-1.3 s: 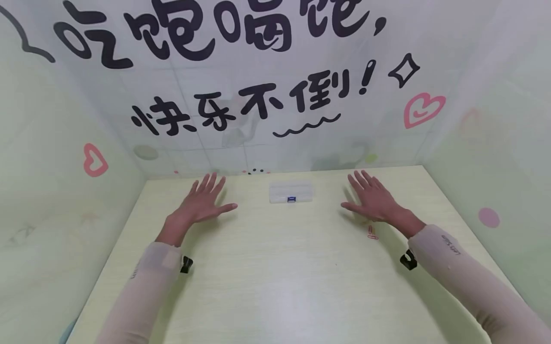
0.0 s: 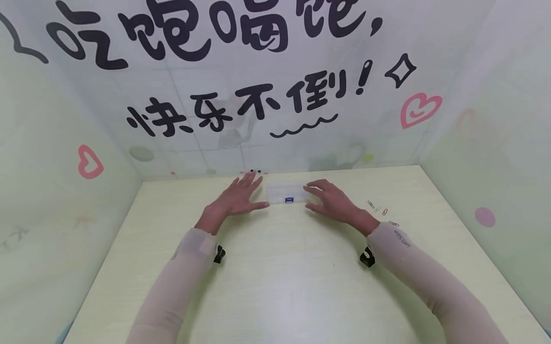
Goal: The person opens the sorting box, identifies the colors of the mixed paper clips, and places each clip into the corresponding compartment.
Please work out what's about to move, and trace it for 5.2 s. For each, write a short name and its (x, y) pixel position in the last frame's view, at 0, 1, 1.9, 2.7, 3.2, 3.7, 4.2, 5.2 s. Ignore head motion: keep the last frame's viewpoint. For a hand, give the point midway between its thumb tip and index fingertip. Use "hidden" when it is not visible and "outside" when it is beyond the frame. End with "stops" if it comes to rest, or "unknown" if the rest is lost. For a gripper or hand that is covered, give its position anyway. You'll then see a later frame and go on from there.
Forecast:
left hand: (256, 190) (275, 192) stops
right hand: (298, 197) (286, 200) (284, 199) (285, 202) (285, 204) (286, 203) (296, 191) (299, 194)

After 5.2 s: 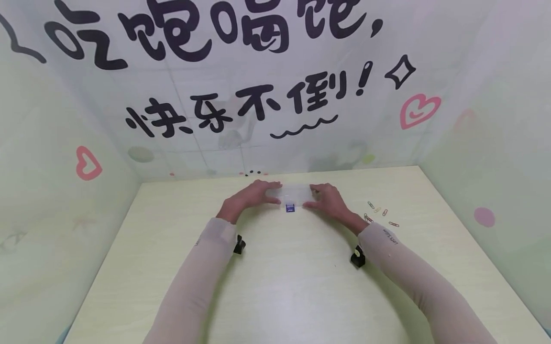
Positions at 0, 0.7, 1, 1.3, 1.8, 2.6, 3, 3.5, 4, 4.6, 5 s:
left hand: (274, 194) (269, 182) (268, 172) (267, 169) (264, 172) (268, 190) (269, 195) stops
right hand: (299, 195) (299, 199) (300, 200) (300, 200) (300, 200) (300, 200) (300, 199) (304, 199) (324, 203) (344, 215) (351, 222)

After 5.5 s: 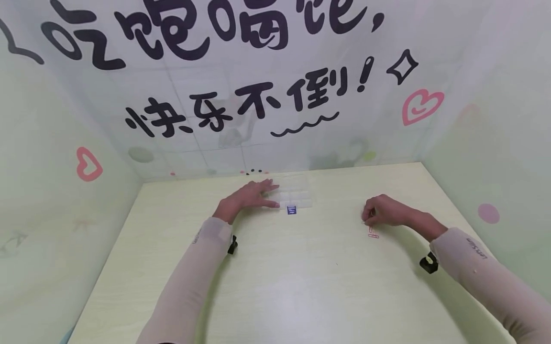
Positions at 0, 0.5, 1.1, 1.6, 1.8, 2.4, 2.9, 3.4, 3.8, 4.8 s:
yellow paper clip: (365, 220) (364, 220) (351, 209) (337, 201) (331, 197) (314, 190) (307, 192) (305, 195) stops
right hand: (357, 223) (357, 222) (343, 211) (329, 202) (323, 197) (307, 190) (301, 190) (308, 189) (321, 193) (356, 216)

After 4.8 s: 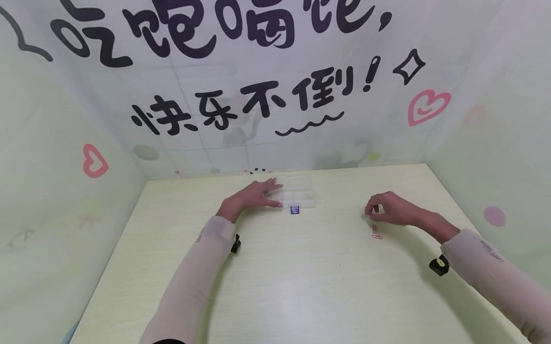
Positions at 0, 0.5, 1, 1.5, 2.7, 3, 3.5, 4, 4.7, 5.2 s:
yellow paper clip: (378, 228) (378, 228) (378, 229) (377, 229) (369, 212) (358, 205) (340, 196) (324, 191) (310, 192) (309, 196)
right hand: (360, 217) (372, 227) (370, 232) (370, 233) (361, 214) (351, 206) (332, 196) (317, 191) (304, 190) (305, 192)

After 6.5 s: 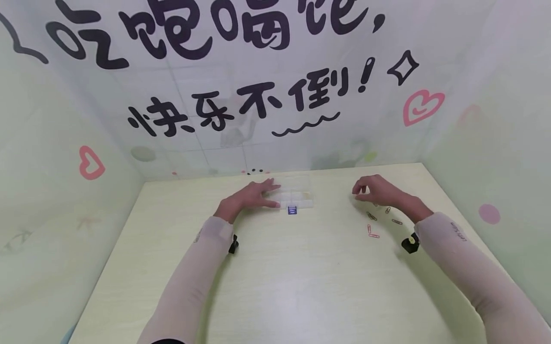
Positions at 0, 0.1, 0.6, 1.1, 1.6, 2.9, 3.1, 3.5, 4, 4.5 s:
yellow paper clip: hidden hidden (379, 208) (379, 207) (379, 207) (364, 196) (357, 193) (341, 188) (322, 187) (308, 189)
right hand: (347, 196) (351, 197) (367, 202) (372, 207) (371, 209) (357, 197) (350, 194) (333, 188) (313, 186) (302, 188)

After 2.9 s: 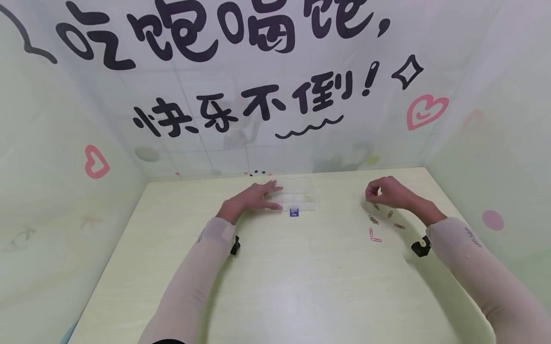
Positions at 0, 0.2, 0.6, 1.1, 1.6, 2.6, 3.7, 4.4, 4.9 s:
yellow paper clip: (367, 199) (360, 197) (343, 191) (324, 189) (311, 191) (308, 197) stops
right hand: (360, 200) (352, 197) (336, 191) (316, 188) (304, 191) (316, 191) (350, 201) (365, 222) (365, 232)

